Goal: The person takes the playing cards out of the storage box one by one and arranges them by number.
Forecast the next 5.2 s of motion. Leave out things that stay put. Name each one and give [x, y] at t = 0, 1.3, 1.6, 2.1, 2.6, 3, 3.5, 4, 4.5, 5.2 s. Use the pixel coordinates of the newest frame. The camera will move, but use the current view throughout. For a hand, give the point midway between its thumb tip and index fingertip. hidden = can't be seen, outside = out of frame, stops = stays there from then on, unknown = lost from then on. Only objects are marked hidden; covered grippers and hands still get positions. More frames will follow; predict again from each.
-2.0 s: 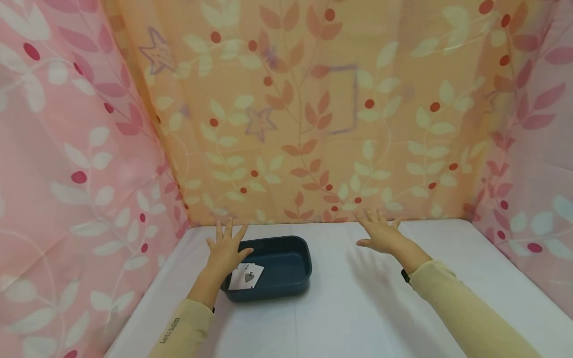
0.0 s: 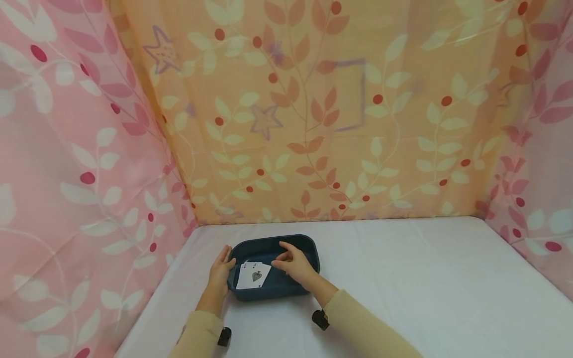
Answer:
ace of spades card: [256, 275] [256, 275] [253, 276] [255, 265] [285, 247] [311, 241] [329, 240] [338, 245] stops
right hand: [275, 253] [260, 277] [258, 276] [260, 256] [290, 236] [316, 229] [336, 228] [347, 234] [349, 239] [341, 231]

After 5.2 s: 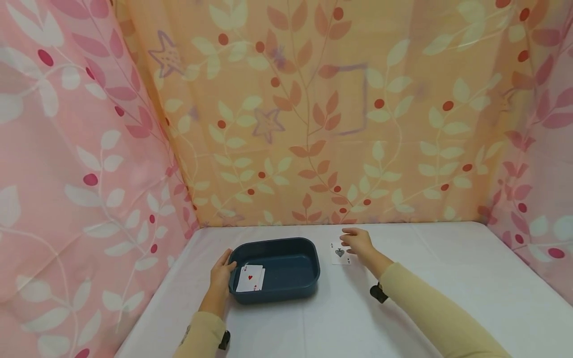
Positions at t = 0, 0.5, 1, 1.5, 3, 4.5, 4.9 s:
ace of hearts card: [250, 277] [250, 277] [250, 277] [250, 277] [251, 276] [296, 257] [307, 256]
right hand: [342, 235] [322, 236] [297, 244] [269, 256] [255, 277] [302, 249] [314, 250]

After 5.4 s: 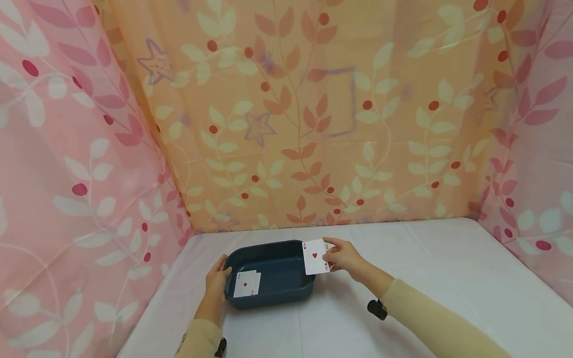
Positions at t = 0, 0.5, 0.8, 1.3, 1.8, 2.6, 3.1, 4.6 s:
ace of hearts card: [315, 257] [330, 254] [335, 253] [347, 251] [355, 251] [366, 250] stops
right hand: [322, 249] [337, 249] [344, 248] [355, 246] [365, 246] [378, 248] [378, 249] [325, 245]

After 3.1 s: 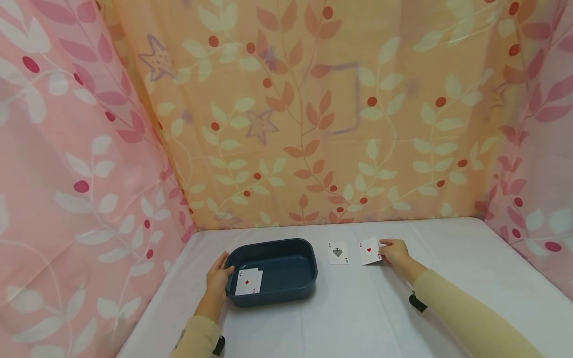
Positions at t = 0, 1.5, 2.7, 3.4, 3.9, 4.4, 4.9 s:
ace of diamonds card: [247, 282] [247, 282] [247, 282] [247, 282] [248, 284] [250, 279] [261, 271]
right hand: [382, 249] [327, 244] [264, 265] [249, 279] [252, 285] [256, 273] [266, 261]

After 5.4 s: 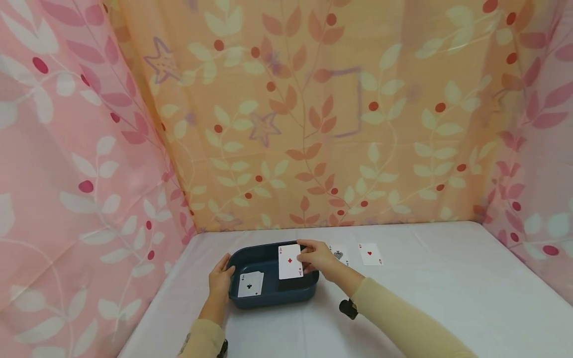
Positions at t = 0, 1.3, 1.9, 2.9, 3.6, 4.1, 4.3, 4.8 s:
ace of diamonds card: [290, 262] [332, 263] [353, 260] [384, 259] [402, 256] [404, 254] stops
right hand: [295, 251] [338, 254] [360, 251] [393, 251] [413, 252] stops

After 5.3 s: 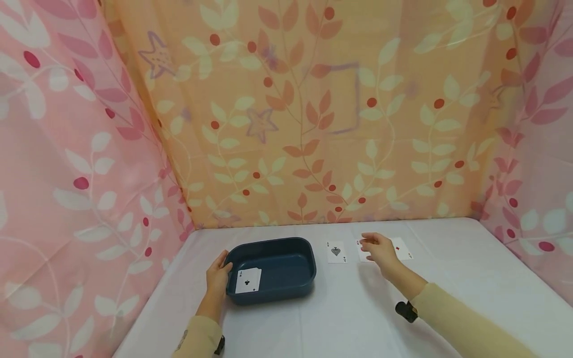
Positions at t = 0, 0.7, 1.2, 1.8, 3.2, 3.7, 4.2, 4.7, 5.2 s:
ace of clubs card: [246, 282] [246, 282] [246, 282] [246, 282] [252, 277] [275, 264] [305, 261] [327, 261] [348, 257]
right hand: [363, 242] [315, 250] [285, 258] [257, 268] [255, 270] [277, 253] [309, 250] [332, 250] [356, 248]

